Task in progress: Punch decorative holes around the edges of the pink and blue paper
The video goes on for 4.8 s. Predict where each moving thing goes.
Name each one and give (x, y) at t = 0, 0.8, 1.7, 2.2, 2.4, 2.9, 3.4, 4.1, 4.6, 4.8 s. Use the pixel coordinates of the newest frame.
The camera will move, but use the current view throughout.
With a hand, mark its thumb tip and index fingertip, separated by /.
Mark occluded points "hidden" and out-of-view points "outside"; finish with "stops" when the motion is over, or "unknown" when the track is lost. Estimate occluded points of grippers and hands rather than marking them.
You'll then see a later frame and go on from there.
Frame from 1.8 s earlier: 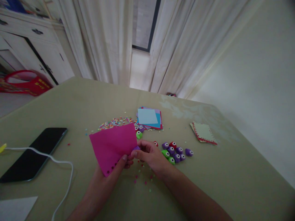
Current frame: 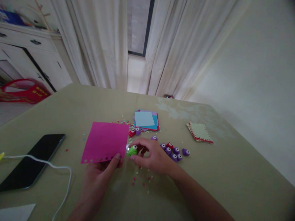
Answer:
pink paper sheet: (106, 142) (109, 145) (113, 150) (112, 150) (113, 149) (114, 149) (114, 149) (107, 148) (104, 147) (104, 147)
green craft punch: (133, 150) (130, 153) (132, 154) (132, 152) (133, 154) (134, 154) (132, 154) (138, 149) (139, 148) (139, 146)
left hand: (122, 154)/(120, 160) (126, 156)/(124, 161) (127, 158)/(125, 165) (128, 159)/(125, 168) (128, 157)/(127, 170) (128, 155)/(128, 168) (126, 154)/(127, 167) (118, 151)/(125, 165) (118, 151)/(123, 166) (118, 151)/(121, 169)
right hand: (132, 157)/(130, 148) (127, 159)/(130, 150) (126, 162)/(126, 161) (126, 156)/(127, 161) (126, 158)/(129, 165) (126, 158)/(137, 165) (125, 157)/(134, 166) (130, 159)/(136, 148) (136, 151)/(134, 140) (138, 135)/(136, 127)

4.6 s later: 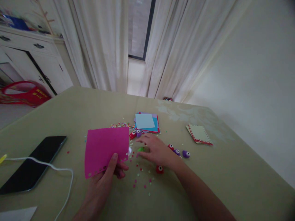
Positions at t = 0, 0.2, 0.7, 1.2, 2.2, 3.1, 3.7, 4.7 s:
pink paper sheet: (106, 149) (107, 149) (108, 150) (107, 152) (116, 151) (117, 151) (113, 150) (104, 151)
purple craft punch: (139, 133) (140, 134) (144, 140) (137, 146) (136, 151) (135, 152) (140, 145) hidden
red craft punch: (133, 135) (133, 135) (133, 135) (133, 135) hidden hidden hidden (135, 143)
left hand: (120, 153)/(125, 168) (120, 153)/(122, 171) (121, 153)/(124, 170) (118, 153)/(121, 176) (123, 159)/(125, 172) (124, 160)/(126, 169) (123, 156)/(124, 171) (117, 155)/(120, 164)
right hand: (137, 153)/(135, 142) (139, 137)/(137, 129) (141, 144)/(138, 136) (133, 154)/(136, 148) (130, 159)/(134, 161) (128, 158)/(133, 162) (136, 153)/(138, 144) (135, 145)/(132, 139)

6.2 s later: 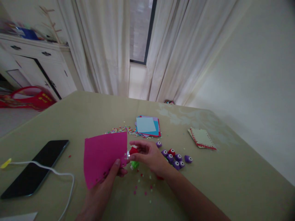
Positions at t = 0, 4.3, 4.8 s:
pink paper sheet: (105, 156) hidden (151, 199)
red craft punch: (134, 152) (189, 151) (187, 151)
right hand: (128, 158)/(129, 145) (186, 149)/(185, 146) (185, 151)/(183, 146)

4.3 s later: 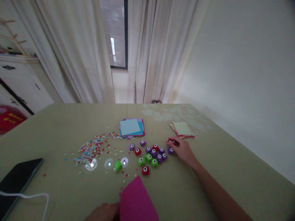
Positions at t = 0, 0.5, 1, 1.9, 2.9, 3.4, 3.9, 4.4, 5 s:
pink paper sheet: hidden (139, 196) (139, 196) (139, 196) (139, 196) (139, 196) (139, 196) (136, 200) (124, 153)
green craft punch: (118, 165) (121, 166) (134, 163) hidden hidden hidden (145, 152) (143, 154) (152, 144)
red craft punch: (146, 171) (146, 171) (146, 171) (148, 165) hidden hidden (151, 154) hidden hidden
green craft punch: (142, 161) (142, 161) (142, 161) (147, 158) hidden hidden (150, 148) stops
green craft punch: (148, 158) (148, 158) (148, 158) (153, 156) (155, 148) stops
green craft punch: (154, 163) (154, 163) (154, 163) (155, 163) (158, 154) stops
right hand: (168, 142)/(168, 139) (167, 144)/(166, 140) (166, 146)/(164, 143) (158, 147)/(157, 138) (160, 140)/(154, 131) (159, 144)/(156, 128) (160, 137)/(159, 133) (144, 151)/(144, 150) (147, 152)/(146, 144)

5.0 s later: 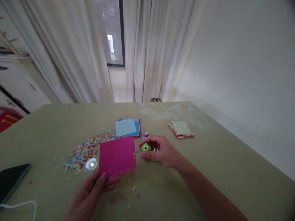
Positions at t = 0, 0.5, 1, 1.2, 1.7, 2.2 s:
pink paper sheet: (118, 157) (117, 161) (104, 173) (91, 167) (99, 168) (98, 173)
green craft punch: (146, 148) (137, 153) (126, 166) (131, 157) (126, 166) (126, 169)
left hand: (109, 174)/(108, 170) (106, 178)/(110, 171) (112, 182)/(113, 182) (102, 174)/(106, 190) (111, 177)/(110, 195) (111, 179)/(111, 194)
right hand: (140, 157)/(140, 147) (134, 164)/(132, 150) (120, 177)/(123, 160) (126, 163)/(128, 154) (122, 173)/(122, 162) (120, 174)/(122, 168)

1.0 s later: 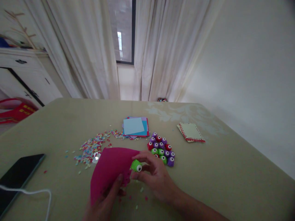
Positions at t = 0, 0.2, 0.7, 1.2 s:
pink paper sheet: (113, 170) (102, 163) (109, 165) (108, 170)
green craft punch: (136, 166) (141, 157) (136, 166) (136, 170)
left hand: (121, 180)/(121, 179) (112, 171)/(114, 187) (121, 176)/(119, 193) (120, 178)/(119, 192)
right hand: (131, 177)/(133, 159) (136, 163)/(138, 154) (133, 173)/(131, 161) (131, 175)/(131, 167)

